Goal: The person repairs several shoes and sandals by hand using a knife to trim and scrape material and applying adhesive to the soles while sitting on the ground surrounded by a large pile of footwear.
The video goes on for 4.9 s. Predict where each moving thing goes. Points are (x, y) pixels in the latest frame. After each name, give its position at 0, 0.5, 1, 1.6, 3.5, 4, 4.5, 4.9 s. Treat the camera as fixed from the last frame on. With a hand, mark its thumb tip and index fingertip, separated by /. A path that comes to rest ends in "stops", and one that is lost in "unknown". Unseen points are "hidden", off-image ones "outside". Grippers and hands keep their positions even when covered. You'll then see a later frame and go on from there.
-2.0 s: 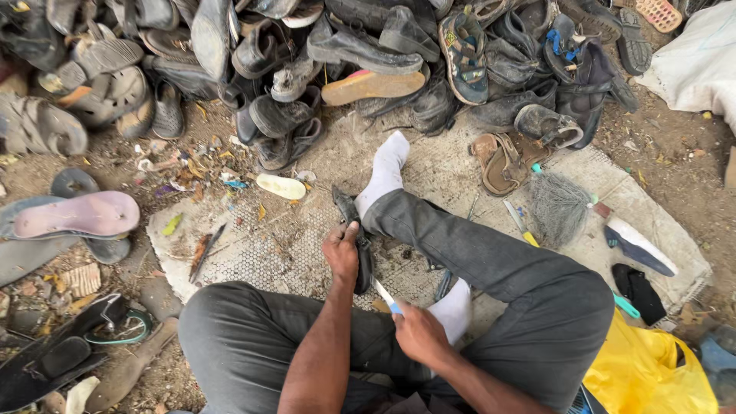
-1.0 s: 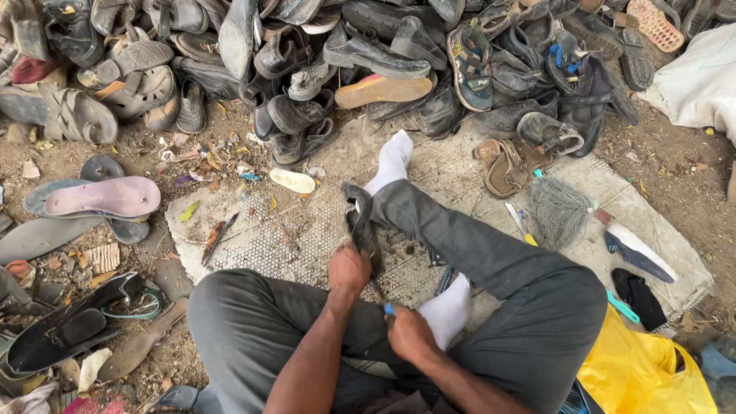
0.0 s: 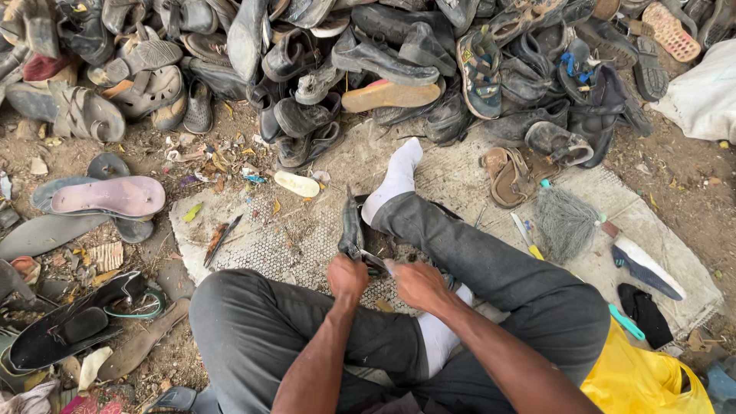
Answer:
blue-handled knife: (383, 263) (380, 269) (389, 279) (407, 270) (439, 250) (465, 213) (432, 252) (409, 263)
worn black shoe: (352, 230) (356, 241) (353, 249) (307, 266) hidden hidden hidden hidden
dark detached shoe sole: hidden hidden hidden (370, 240) (406, 282) hidden hidden hidden
dusty black lace-up shoe: (305, 115) (305, 115) (305, 115) (305, 115) (305, 115) (307, 137) (340, 230) (352, 230)
left hand: (359, 266)/(355, 271) (347, 269)/(339, 266) (351, 293)/(343, 284) (326, 268)/(319, 268) (295, 169)/(285, 161) (296, 156)/(293, 165) (340, 247)/(342, 240) (330, 247)/(323, 239)
right hand: (395, 273)/(386, 259) (398, 283)/(384, 274) (412, 295)/(395, 278) (417, 288)/(413, 270) (436, 277)/(441, 275) (451, 212)/(442, 223) (433, 264)/(434, 280) (417, 279)/(417, 285)

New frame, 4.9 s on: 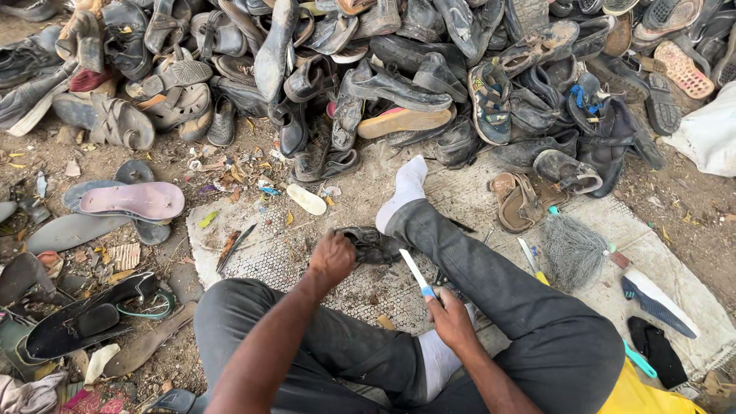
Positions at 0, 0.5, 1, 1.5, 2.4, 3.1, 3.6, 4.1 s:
blue-handled knife: (422, 282) (383, 280) (371, 269) (370, 268) (377, 293) (396, 270) (396, 285) (405, 288)
dusty black lace-up shoe: (368, 245) (373, 253) (377, 254) (375, 252) (378, 255) (378, 239) (382, 241) (389, 238)
left hand: (345, 260)/(339, 251) (358, 270)/(352, 268) (359, 273)/(358, 274) (362, 269)/(359, 268) (364, 259)/(361, 261) (386, 268)/(379, 269) (397, 263)/(390, 270) (408, 253)/(404, 261)
right hand: (429, 298)/(429, 304) (391, 297)/(394, 281) (381, 291)/(383, 270) (379, 297)/(382, 277) (387, 309)/(387, 293) (398, 272)/(400, 270) (399, 290)/(400, 292) (403, 303)/(408, 303)

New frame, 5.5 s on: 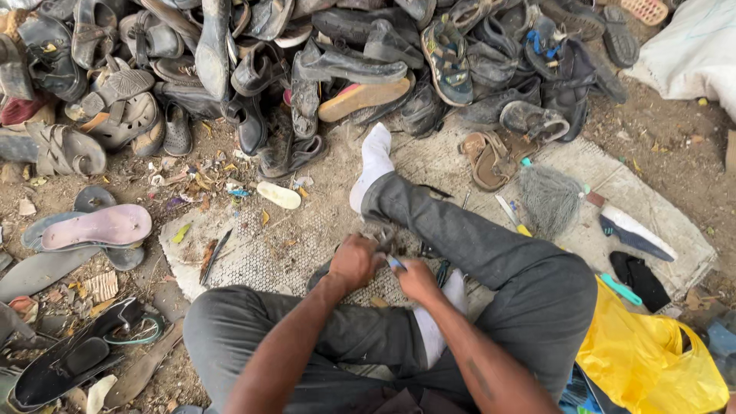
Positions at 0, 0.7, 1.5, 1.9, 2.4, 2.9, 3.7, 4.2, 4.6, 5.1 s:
blue-handled knife: (392, 262) (378, 273) (383, 284) (381, 267) (382, 286) (374, 266) (341, 236) (350, 251) (369, 276) (391, 294)
dusty black lace-up shoe: (357, 253) (351, 250) (351, 239) (351, 236) (344, 238) (327, 239) (324, 253) (326, 258) (326, 268) (304, 266)
left hand: (380, 258)/(375, 251) (364, 237)/(358, 237) (372, 253)/(348, 238) (361, 235)/(341, 234) (351, 235)/(330, 228) (339, 244)/(335, 238) (337, 252)/(330, 263) (337, 259)/(327, 267) (332, 264)/(325, 270) (312, 261)/(302, 271)
right hand: (392, 265)/(395, 266) (380, 283)/(381, 280) (384, 291)/(387, 288) (385, 279)/(389, 279) (383, 300)/(385, 299) (375, 289)/(380, 293) (353, 247)/(341, 232) (369, 262)/(353, 245) (387, 285)/(368, 266) (408, 298)/(391, 284)

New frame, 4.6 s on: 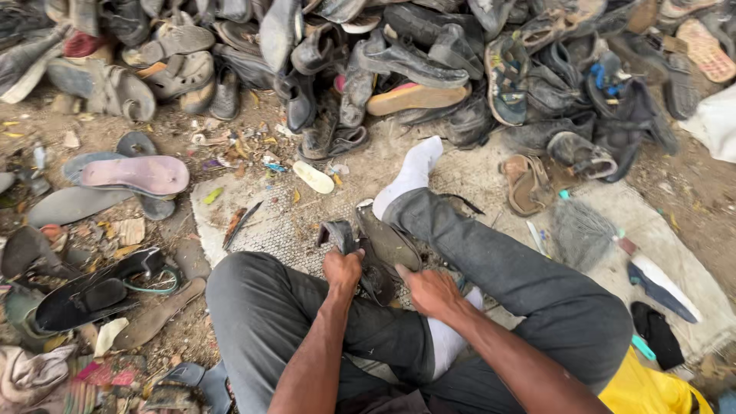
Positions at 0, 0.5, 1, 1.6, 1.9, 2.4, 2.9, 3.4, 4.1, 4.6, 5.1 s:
blue-handled knife: (397, 271) (416, 293) (412, 261) (403, 271) (404, 266) (403, 257) (456, 289) (487, 80) (378, 204) (400, 268) (398, 258)
dusty black lace-up shoe: (354, 255) (334, 249) (353, 221) (360, 213) (321, 222) hidden hidden hidden hidden hidden hidden
gray-brown detached shoe sole: (390, 240) (390, 240) (390, 240) (390, 240) (390, 240) (390, 240) (403, 289) hidden hidden (700, 52) (700, 52)
tan and red sandal: (417, 98) (417, 98) (417, 98) (417, 98) (417, 98) (417, 98) (417, 98) (417, 98) (382, 168) (351, 225) (352, 246)
left hand: (361, 253)/(352, 257) (343, 246)/(331, 254) (372, 234)/(347, 224) (373, 231)/(356, 219) (330, 232)/(330, 224) (50, 296)/(27, 289) (270, 214)/(273, 207) (321, 202)/(317, 198) (309, 190)/(311, 199) (378, 239)/(352, 207) (380, 234)/(368, 234)
right hand: (414, 283)/(397, 261) (433, 300)/(417, 283) (421, 273)/(417, 259) (412, 285)/(409, 268) (414, 286)/(411, 266) (392, 276)/(405, 276) (438, 299)/(438, 293) (488, 92)/(477, 87) (385, 197)/(381, 191) (382, 272)/(383, 262) (401, 274)/(399, 265)

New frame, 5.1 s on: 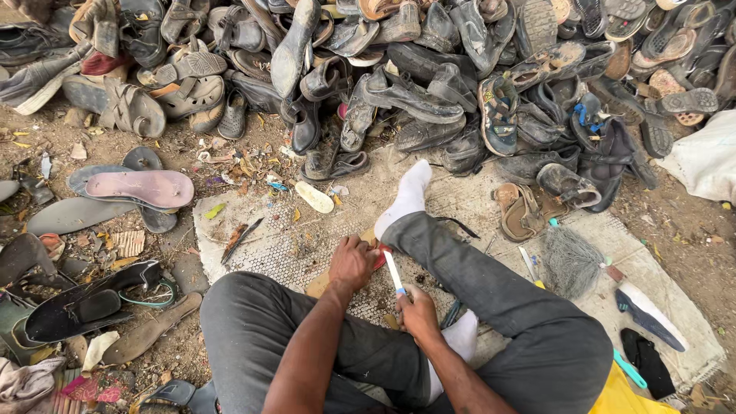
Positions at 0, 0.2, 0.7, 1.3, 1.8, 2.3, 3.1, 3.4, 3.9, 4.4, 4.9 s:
blue-handled knife: (396, 279) (400, 275) (382, 251) (375, 244) (367, 241) (380, 270) (374, 275) (378, 289) (362, 310) (365, 275) (360, 280)
tan and red sandal: (351, 267) (349, 263) (347, 263) (347, 261) (343, 262) (351, 255) (367, 252) stops
left hand: (379, 256)/(367, 255) (369, 249)/(367, 249) (376, 252)/(367, 251) (371, 252)/(365, 251) (365, 253)/(361, 250) (358, 255)/(340, 244) (368, 258)/(363, 266) (362, 256)/(361, 268) (317, 248)/(322, 252) (349, 250)/(348, 250) (344, 248)/(342, 250)
right hand: (399, 296)/(396, 287) (402, 288)/(403, 270) (387, 263)/(385, 244) (384, 264)/(381, 244) (380, 265)/(375, 241) (387, 287)/(383, 266) (376, 285)/(373, 271) (384, 300)/(381, 284) (370, 320)/(366, 312) (373, 285)/(367, 269) (365, 286)/(364, 272)

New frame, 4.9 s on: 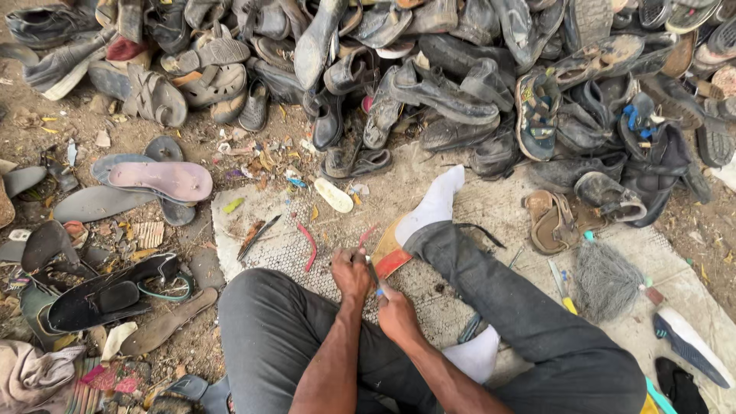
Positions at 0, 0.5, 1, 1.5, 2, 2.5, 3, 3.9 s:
blue-handled knife: (376, 283) (386, 260) (421, 274) (410, 274) (414, 275) (413, 268) (425, 280) (421, 282)
tan and red sandal: (385, 253) (385, 253) (384, 256) (158, 160) (118, 198) stops
red sandal strap: (365, 238) (240, 223) (222, 241) stops
dusty brown lace-up shoe: (344, 151) (344, 151) (344, 151) (344, 151) (349, 147) (349, 227) (351, 240) (367, 249)
small dusty black shoe: (371, 161) (371, 161) (371, 161) (371, 161) (371, 161) (370, 209) (364, 213) (364, 209)
left hand: (361, 249)/(359, 250) (274, 227)/(280, 227) (388, 281)/(361, 248) (197, 205)/(172, 199) (355, 157)/(329, 155) (328, 243)/(314, 245) (312, 254)/(301, 253) (377, 249)/(371, 245)
right hand: (381, 290)/(380, 274) (389, 284)/(392, 271) (413, 289)/(422, 296) (406, 288)/(415, 289) (409, 285)/(417, 293) (408, 282)/(415, 293) (422, 295)/(423, 307) (419, 295)/(423, 301)

